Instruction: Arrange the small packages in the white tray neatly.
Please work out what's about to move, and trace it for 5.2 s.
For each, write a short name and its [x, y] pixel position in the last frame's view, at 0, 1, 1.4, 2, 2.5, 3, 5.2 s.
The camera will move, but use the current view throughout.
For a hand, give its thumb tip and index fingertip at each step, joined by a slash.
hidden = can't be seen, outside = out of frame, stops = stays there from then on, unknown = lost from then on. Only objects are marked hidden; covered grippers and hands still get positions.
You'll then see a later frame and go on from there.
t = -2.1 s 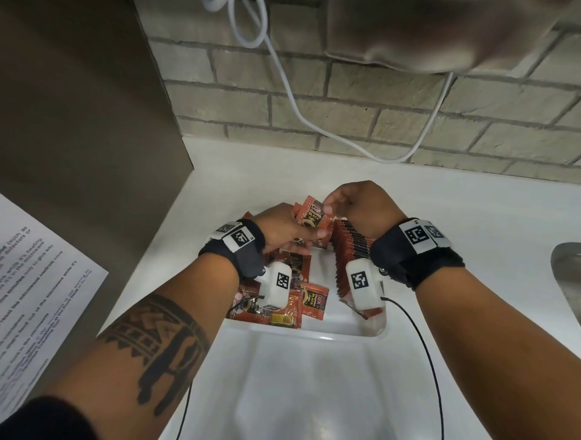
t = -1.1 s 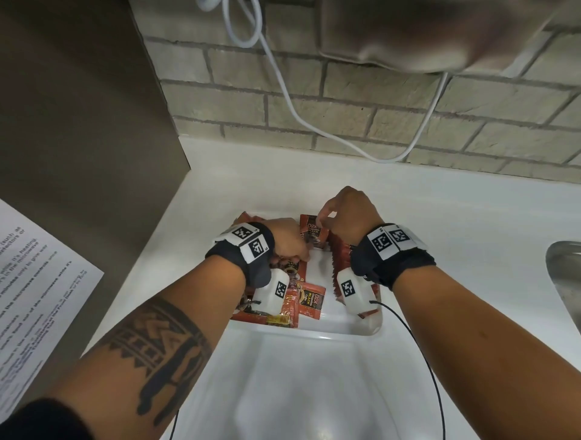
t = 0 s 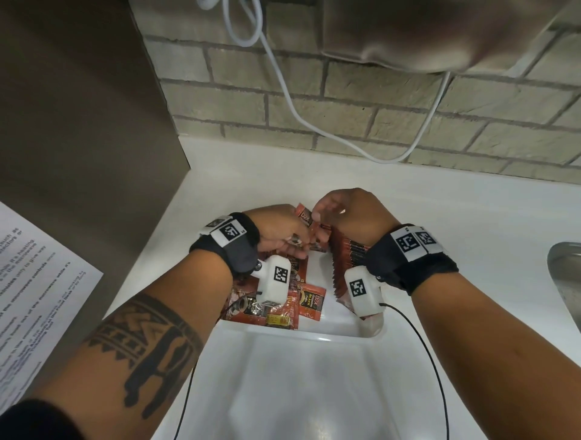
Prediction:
orange coffee sachet: [307, 221] [314, 229] [314, 228] [314, 230] [314, 231] stops
bunch of orange coffee sachets: [292, 300] [292, 300] [292, 300] [292, 300] [292, 300] [292, 300] [267, 321]
left hand: [309, 244]/[320, 240] [311, 259]/[310, 258] [315, 254]/[310, 254] [317, 258]/[314, 259] [312, 256]/[310, 258] [298, 285]/[294, 257] [272, 283]/[281, 285]
right hand: [317, 215]/[315, 217] [328, 229]/[322, 233] [330, 230]/[322, 235] [326, 231]/[320, 233] [328, 225]/[320, 228] [306, 279]/[316, 278] [285, 297]/[297, 294]

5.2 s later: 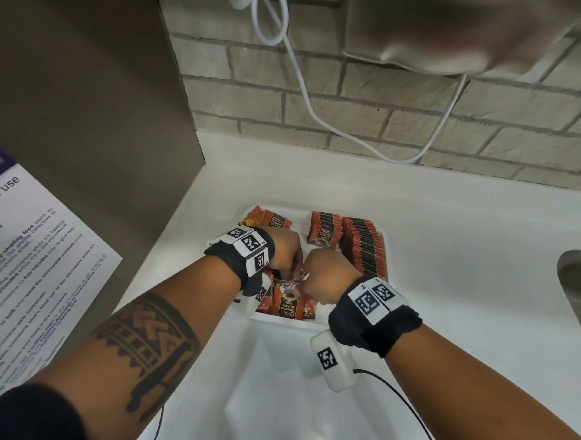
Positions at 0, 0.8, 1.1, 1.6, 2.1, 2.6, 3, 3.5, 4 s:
bunch of orange coffee sachets: [290, 298] [298, 292] [301, 294] [305, 294] [301, 279] [304, 275] [311, 243] [308, 227] [304, 217]
left hand: [283, 276]/[291, 278] [294, 262]/[289, 262] [298, 265]/[298, 249] [294, 266]/[296, 237] [282, 249]/[292, 254] [277, 245]/[292, 258] [314, 196]/[313, 225] [317, 222]/[321, 212] [306, 229]/[308, 208]
right hand: [295, 289]/[306, 287] [305, 291]/[315, 289] [308, 285]/[311, 279] [309, 285]/[315, 278] [312, 266]/[309, 263] [315, 260]/[319, 258] [321, 233]/[323, 224] [310, 208]/[312, 190] [324, 204]/[331, 190]

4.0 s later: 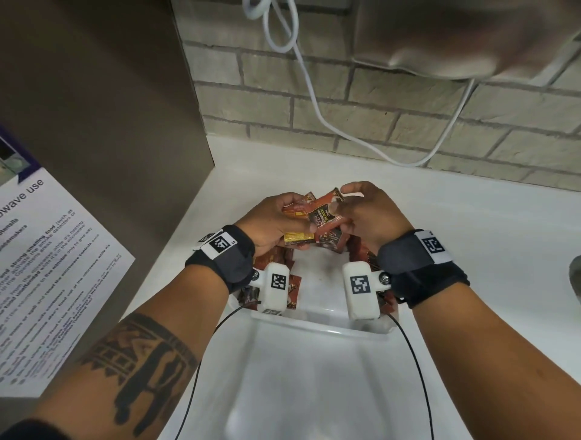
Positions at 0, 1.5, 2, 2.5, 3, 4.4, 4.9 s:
bunch of orange coffee sachets: [313, 219] [308, 203] [308, 198] [320, 212] [321, 211] [313, 205] [317, 212]
left hand: [314, 231]/[316, 210] [298, 201]/[304, 188] [301, 197]/[301, 185] [327, 231]/[322, 209] [326, 223]/[321, 207] [324, 223]/[317, 206] [330, 215]/[314, 204]
right hand: [332, 207]/[339, 193] [324, 215]/[319, 210] [310, 215]/[333, 196] [333, 198]/[344, 182] [341, 182]/[346, 165] [319, 201]/[328, 181] [312, 235]/[310, 219]

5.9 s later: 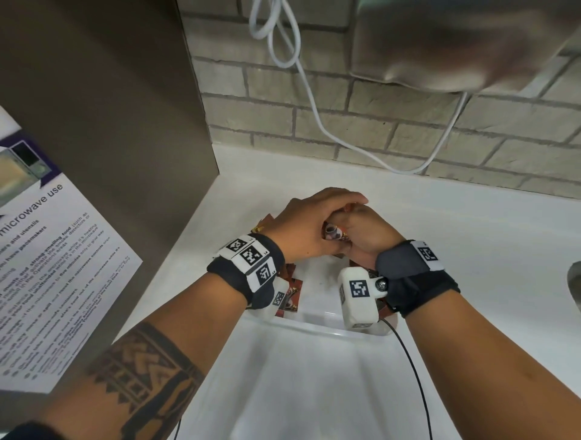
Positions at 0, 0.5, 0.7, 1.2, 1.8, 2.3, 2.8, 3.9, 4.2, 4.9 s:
bunch of orange coffee sachets: [333, 231] [329, 230] [324, 210] [326, 214] [320, 211] [287, 247] [315, 275] stops
orange coffee sachet: hidden hidden hidden hidden [327, 210] [337, 235] [332, 236] [337, 247] [335, 240] [334, 237]
left hand: [346, 249]/[364, 198] [334, 247]/[350, 196] [344, 230]/[319, 164] [332, 212]/[343, 193] [336, 230]/[335, 203] [312, 244]/[302, 248] [336, 269]/[330, 270] [327, 273]/[325, 272] stops
right hand: [323, 221]/[318, 215] [322, 219]/[320, 220] [328, 211]/[322, 212] [335, 205]/[340, 189] [335, 205]/[336, 198] [347, 224]/[346, 227] [346, 239]/[337, 245] [344, 232]/[343, 231] [351, 232]/[343, 235] [351, 236]/[342, 238]

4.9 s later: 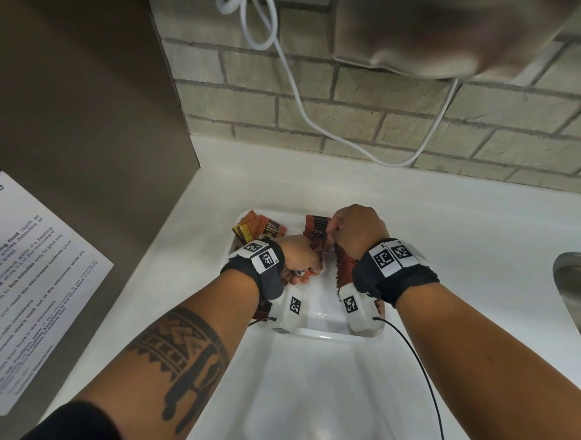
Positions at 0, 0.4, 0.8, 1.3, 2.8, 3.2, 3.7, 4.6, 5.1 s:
bunch of orange coffee sachets: [299, 274] [299, 274] [300, 273] [301, 273] [298, 277] [299, 275] [303, 240] [299, 280] [302, 276]
orange coffee sachet: hidden hidden hidden hidden hidden hidden [311, 233] [324, 241] [323, 243]
left hand: [315, 269]/[314, 271] [316, 269]/[311, 273] [316, 269]/[309, 273] [314, 267]/[310, 271] [327, 273]/[310, 278] [326, 269]/[313, 272] [322, 250]/[323, 244] [331, 279]/[315, 279] [329, 271]/[318, 272]
right hand: [338, 232]/[328, 235] [340, 230]/[335, 230] [338, 232]/[334, 228] [340, 226]/[335, 227] [333, 239]/[327, 245] [335, 237]/[328, 241] [324, 236]/[325, 233] [339, 233]/[331, 238] [335, 237]/[330, 241]

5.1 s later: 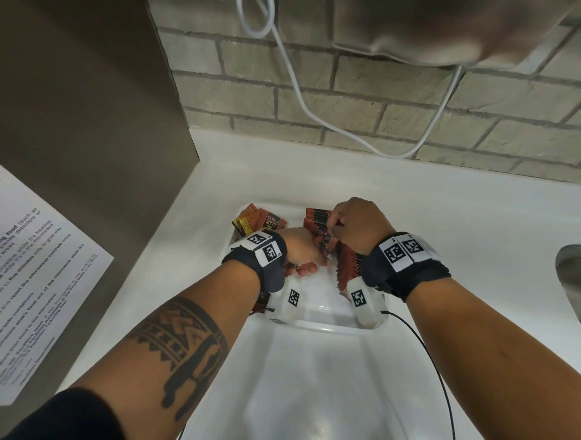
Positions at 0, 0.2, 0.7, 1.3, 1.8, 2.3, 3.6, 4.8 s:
bunch of orange coffee sachets: [302, 269] [303, 269] [301, 259] [306, 227] [282, 260] [299, 269] [301, 265] [294, 272]
orange coffee sachet: hidden hidden [317, 236] [319, 221] [320, 237] [323, 237] hidden hidden
left hand: [329, 264]/[318, 265] [330, 263]/[319, 266] [319, 258]/[321, 257] [324, 241]/[317, 242] [312, 255]/[291, 258] [329, 268]/[309, 273] [315, 266]/[322, 267] [320, 267]/[312, 269]
right hand: [335, 230]/[330, 234] [337, 228]/[330, 232] [329, 227]/[328, 229] [335, 216]/[332, 218] [336, 228]/[333, 232] [335, 235]/[334, 240] [328, 245]/[327, 239] [335, 234]/[329, 245]

